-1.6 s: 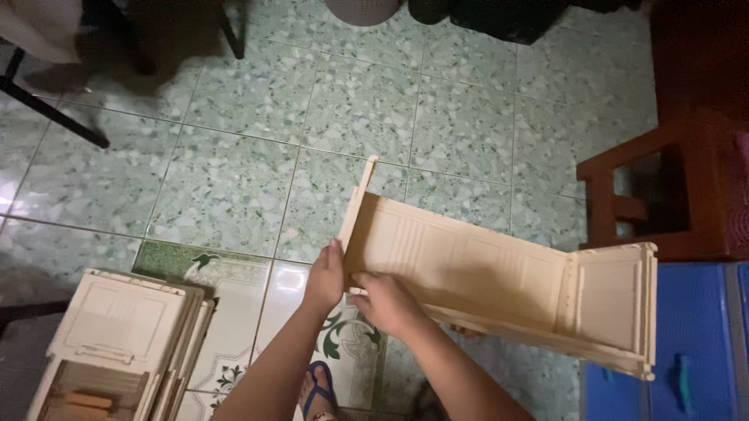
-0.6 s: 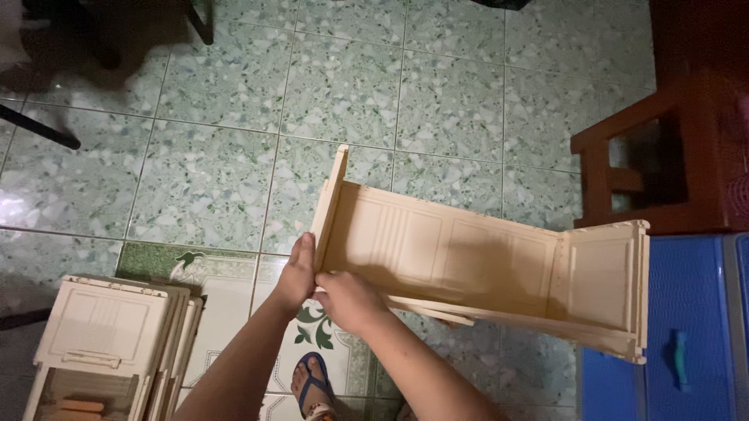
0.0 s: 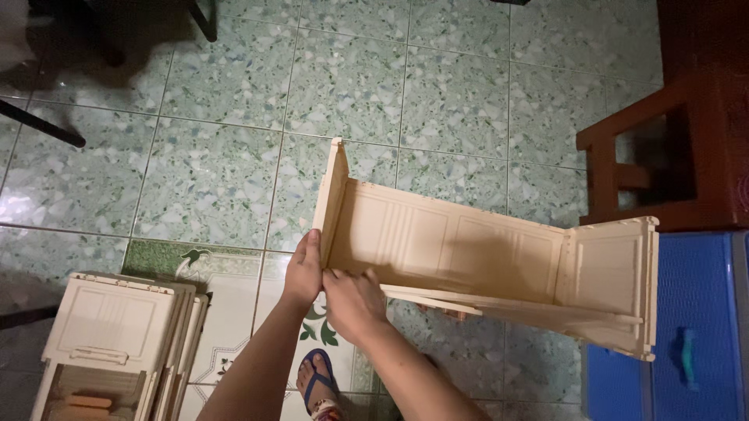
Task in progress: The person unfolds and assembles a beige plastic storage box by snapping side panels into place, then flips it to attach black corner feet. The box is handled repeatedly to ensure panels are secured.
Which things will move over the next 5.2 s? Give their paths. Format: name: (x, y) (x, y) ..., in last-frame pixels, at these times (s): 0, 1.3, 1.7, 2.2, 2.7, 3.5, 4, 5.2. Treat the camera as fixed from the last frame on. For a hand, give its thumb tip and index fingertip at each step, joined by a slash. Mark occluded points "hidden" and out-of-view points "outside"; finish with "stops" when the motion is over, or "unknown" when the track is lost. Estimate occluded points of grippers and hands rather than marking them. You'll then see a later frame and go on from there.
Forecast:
right hand: (333, 296)/(328, 286) (330, 290)/(326, 286) (322, 289)/(320, 287) (328, 285)/(326, 285) (331, 281)/(329, 283) (330, 278)/(326, 278) (316, 287)/(319, 274) (328, 286)/(326, 279)

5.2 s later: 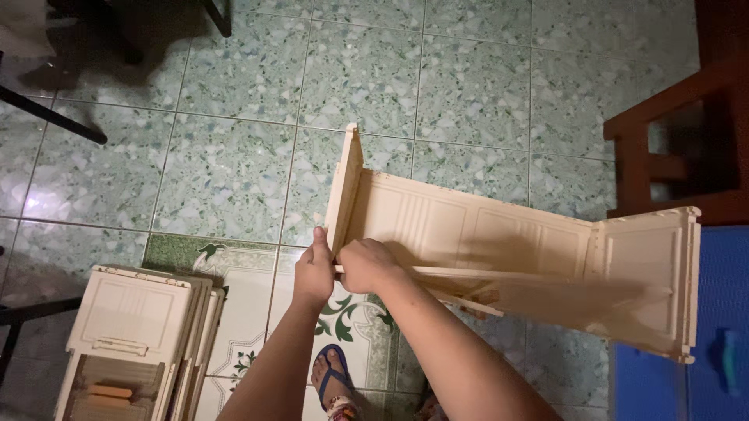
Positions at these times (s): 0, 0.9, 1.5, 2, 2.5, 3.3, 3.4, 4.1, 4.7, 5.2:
beige foldable storage box with orange handles: (494, 255) (499, 256) (499, 256) (499, 254) (498, 255) (490, 244) (488, 245) (512, 243) (511, 249) (517, 249)
left hand: (319, 230)/(327, 239) (331, 258)/(329, 250) (319, 257)/(322, 248) (335, 251)/(331, 239) (337, 251)/(327, 232) (346, 233)/(330, 212) (347, 232)/(335, 207) (414, 263)/(407, 226) (418, 266)/(409, 237) (580, 274)/(603, 244)
right hand: (344, 278)/(342, 271) (337, 274)/(339, 266) (350, 249)/(346, 243) (370, 233)/(357, 210) (401, 214)/(393, 180) (407, 203)/(398, 167) (407, 204)/(398, 169) (478, 274)/(481, 236) (727, 331)/outside (688, 325)/(697, 312)

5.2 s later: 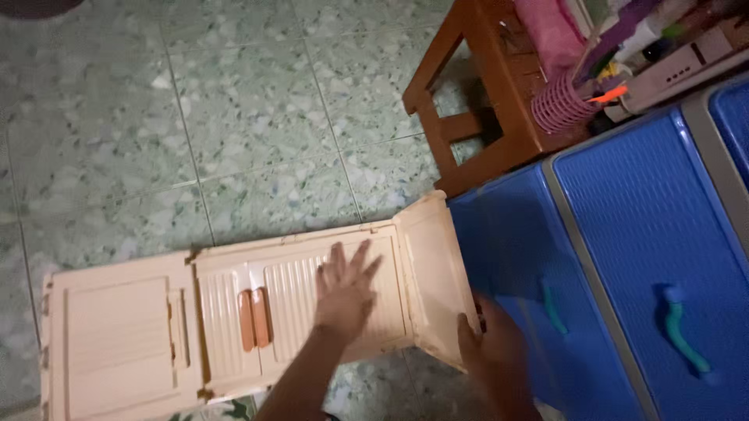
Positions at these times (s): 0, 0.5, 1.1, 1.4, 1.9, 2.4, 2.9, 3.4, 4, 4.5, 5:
beige foldable storage box with orange handles: (275, 313) (276, 307) (251, 327) (255, 331) (260, 325) (267, 315) (265, 322) (245, 329) (253, 322) (244, 318) (244, 318)
left hand: (371, 295)/(376, 253) (377, 299)/(381, 253) (288, 335)/(282, 292) (211, 391)/(192, 336) (186, 377)/(172, 356) (70, 364)/(61, 378) (71, 375)/(69, 388) (209, 364)/(211, 330) (377, 327)/(381, 277) (386, 329)/(374, 267) (395, 325)/(397, 270)
right hand: (459, 314)/(467, 291) (469, 313)/(477, 291) (389, 336)/(403, 302) (312, 351)/(332, 307) (330, 326)/(340, 306) (403, 275)/(411, 269) (396, 277)/(405, 269) (399, 313)/(411, 287) (432, 313)/(435, 298) (424, 289)/(419, 282) (398, 279)/(393, 273)

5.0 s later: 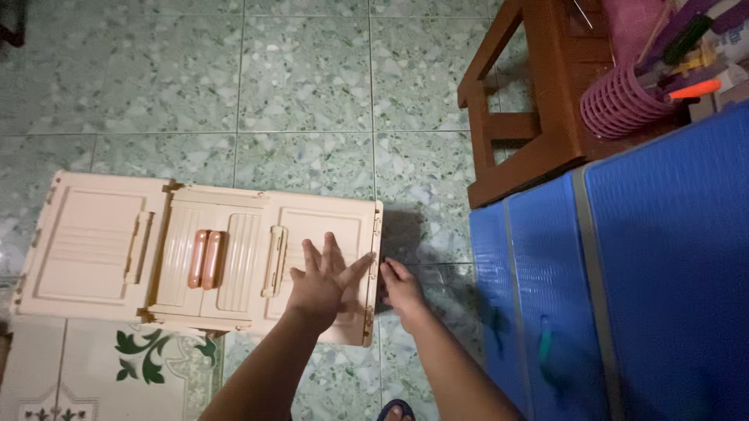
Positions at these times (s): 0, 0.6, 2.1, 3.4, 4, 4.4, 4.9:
left hand: (351, 311)/(369, 255) (359, 311)/(372, 258) (354, 314)/(373, 257) (357, 301)/(373, 252) (352, 308)/(372, 253) (348, 314)/(368, 259) outside/(153, 355)
right hand: (382, 269)/(382, 263) (381, 271)/(380, 268) (384, 269)/(382, 270) (383, 263)/(385, 266) (388, 269)/(387, 262) (396, 299)/(385, 308) (373, 348)/(370, 341)

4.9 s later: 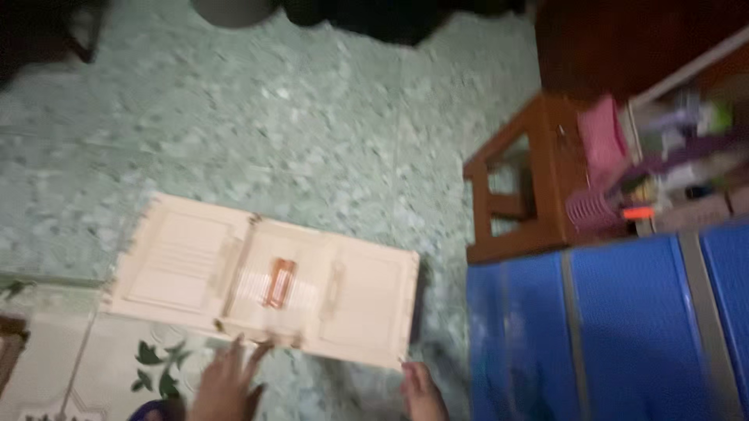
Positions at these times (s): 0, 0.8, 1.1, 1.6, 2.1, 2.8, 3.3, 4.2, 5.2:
beige foldable storage box with orange handles: (274, 283) (274, 283) (274, 283) (274, 283) (274, 283) (274, 283) (274, 283) (326, 285) (324, 287)
left hand: (260, 391)/(264, 338) (134, 297)/(139, 290) (171, 269)/(178, 266) (167, 253)/(176, 260) (170, 255)/(176, 261) (167, 265)/(172, 259) (179, 261)/(182, 265) (194, 276)/(185, 290) (181, 270)/(172, 264)
right hand: (405, 364)/(399, 360) (178, 297)/(198, 273) (156, 277)/(173, 244) (158, 275)/(178, 239) (157, 270)/(177, 236) (160, 270)/(180, 235) (162, 270)/(176, 233) (434, 342)/(469, 337) (452, 318)/(468, 325)

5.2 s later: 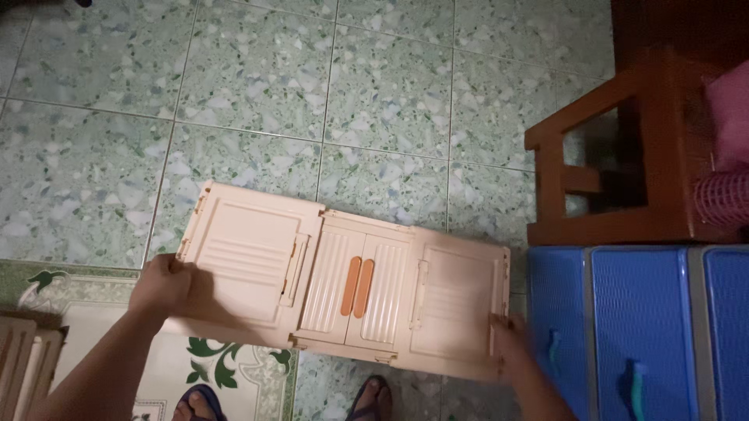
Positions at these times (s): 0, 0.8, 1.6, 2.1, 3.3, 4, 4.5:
beige foldable storage box with orange handles: (352, 285) (350, 287) (350, 291) (338, 304) (343, 300) outside outside
left hand: (186, 268)/(173, 260) (196, 272)/(184, 269) (190, 288)/(170, 281) (181, 295)/(161, 287) (188, 293)/(157, 277) outside outside
right hand: (490, 314)/(503, 318) (483, 315)/(496, 317) (501, 303)/(516, 310) (513, 298)/(530, 306) (399, 252)/(420, 255) (260, 215)/(293, 204) outside/(31, 283)

